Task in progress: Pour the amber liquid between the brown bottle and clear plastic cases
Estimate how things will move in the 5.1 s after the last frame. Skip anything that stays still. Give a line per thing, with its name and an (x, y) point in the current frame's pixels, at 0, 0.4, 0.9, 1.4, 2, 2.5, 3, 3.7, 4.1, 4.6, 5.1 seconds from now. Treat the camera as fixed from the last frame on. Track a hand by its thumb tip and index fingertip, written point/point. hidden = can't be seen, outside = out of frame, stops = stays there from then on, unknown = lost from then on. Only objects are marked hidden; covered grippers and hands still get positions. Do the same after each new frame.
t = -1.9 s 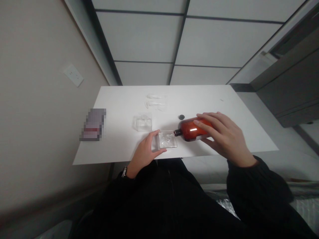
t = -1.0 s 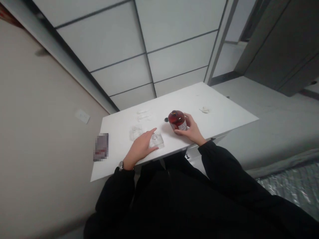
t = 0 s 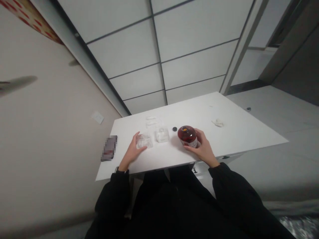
brown bottle: (188, 136) (186, 143) (174, 146) (174, 145) (173, 143) (172, 143) (172, 142) stops
clear square container: (145, 141) (159, 153) (162, 154) stops
left hand: (146, 147)/(138, 132) (160, 162)/(154, 147) (164, 163)/(158, 147) stops
right hand: (183, 146)/(190, 130) (183, 152)/(186, 135) (180, 149)/(171, 136) (182, 147)/(170, 136) (181, 146)/(168, 136) (180, 146)/(167, 136) (179, 146)/(165, 137) (179, 144)/(167, 136) (180, 144)/(168, 137) (181, 143)/(168, 136) (181, 142)/(165, 135)

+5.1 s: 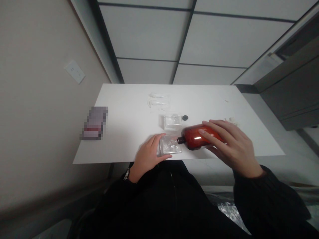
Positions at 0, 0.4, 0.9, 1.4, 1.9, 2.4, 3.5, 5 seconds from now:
right hand: (205, 139)/(199, 129) (206, 138)/(198, 128) (207, 138)/(198, 129) (207, 138)/(196, 130) (208, 137)/(197, 129) (207, 137)/(197, 130) (207, 137)/(196, 130) (212, 135)/(196, 129)

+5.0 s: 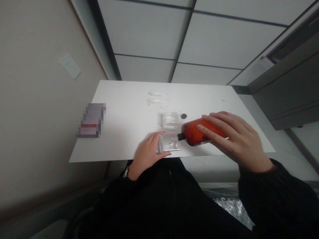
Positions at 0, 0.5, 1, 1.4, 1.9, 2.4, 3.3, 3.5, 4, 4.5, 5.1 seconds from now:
brown bottle: (203, 131) (203, 131) (201, 131) (200, 131) (198, 134) (211, 133) (211, 133) (211, 133) (213, 144) (212, 138) (194, 116)
clear square container: (169, 142) (169, 142) (169, 142) (169, 143) (169, 143) (154, 131) (158, 118) (159, 117) (165, 121) stops
left hand: (170, 152)/(165, 133) (170, 152)/(165, 133) (170, 153)/(165, 133) (170, 153)/(164, 133) (169, 153)/(164, 128) (156, 137)/(147, 120) (158, 126)/(154, 108) (159, 126)/(155, 107) (170, 126)/(173, 103) (170, 127)/(171, 106) (169, 132)/(169, 107)
right hand: (212, 131)/(198, 125) (214, 131)/(197, 126) (213, 130)/(194, 125) (211, 131)/(193, 127) (201, 139)/(198, 123) (203, 141)/(214, 123) (204, 141)/(215, 124) (204, 142)/(214, 124) (206, 150)/(217, 132) (205, 146)/(217, 128) (200, 120)/(195, 107)

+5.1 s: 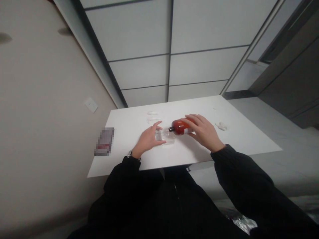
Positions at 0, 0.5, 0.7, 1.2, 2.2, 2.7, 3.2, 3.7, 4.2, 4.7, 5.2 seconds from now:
brown bottle: (182, 127) (181, 125) (180, 124) (179, 123) (190, 140) (180, 144) (175, 143) (174, 141) (173, 141) (169, 141) (167, 142)
clear square container: (159, 135) (159, 135) (159, 135) (159, 135) (152, 147) (160, 152) stops
left hand: (165, 143)/(162, 122) (165, 142)/(162, 121) (165, 142)/(162, 121) (165, 142)/(162, 122) (155, 154)/(148, 138) (163, 163)/(157, 145) stops
right hand: (188, 129)/(179, 119) (188, 126)/(177, 119) (187, 123)/(175, 118) (185, 122)/(173, 118) (188, 148)/(190, 129) (186, 147)/(176, 136) (183, 145)/(169, 136) (182, 143)/(166, 137) (182, 139)/(165, 137) (178, 139)/(162, 138) (176, 140)/(160, 138)

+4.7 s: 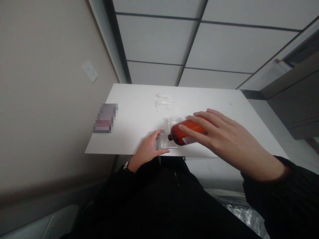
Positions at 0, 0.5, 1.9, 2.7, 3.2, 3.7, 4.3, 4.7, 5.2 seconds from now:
brown bottle: (188, 131) (186, 132) (199, 114) (195, 112) (191, 111) (189, 111) (207, 118) (208, 126) (202, 124)
clear square container: (167, 140) (167, 140) (167, 140) (167, 140) (167, 140) (167, 140) (166, 140) (160, 136) (163, 122)
left hand: (169, 151)/(164, 132) (169, 151)/(164, 132) (168, 150)/(164, 132) (168, 150)/(164, 132) (168, 150)/(164, 132) (167, 150)/(164, 133) (166, 148)/(162, 129) (160, 142)/(158, 125) (161, 129)/(159, 111)
right hand: (200, 131)/(180, 126) (198, 131)/(179, 126) (206, 118)/(197, 106) (207, 110)/(188, 107) (199, 109)/(183, 109) (193, 107)/(183, 112) (204, 127)/(207, 110) (201, 134)/(212, 118) (198, 134)/(204, 121)

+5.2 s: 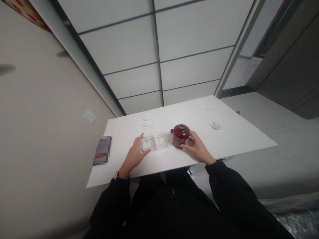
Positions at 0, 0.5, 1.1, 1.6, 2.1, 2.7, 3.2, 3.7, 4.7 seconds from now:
brown bottle: (181, 135) (172, 134) stops
small black bottle cap: (172, 131) hidden hidden hidden hidden hidden hidden (176, 117) (171, 125)
left hand: (149, 149)/(144, 134) (153, 147)/(147, 130) (153, 147)/(144, 129) (154, 146)/(147, 129) (154, 146)/(148, 129) (153, 144)/(153, 138) (154, 145)/(148, 130) stops
right hand: (180, 145)/(183, 132) (171, 144)/(174, 133) (177, 139)/(176, 126) (172, 143)/(168, 132) (186, 117)/(190, 128) (176, 125)/(175, 124) (173, 134)/(169, 130) (174, 121)/(174, 115) (166, 129)/(168, 122)

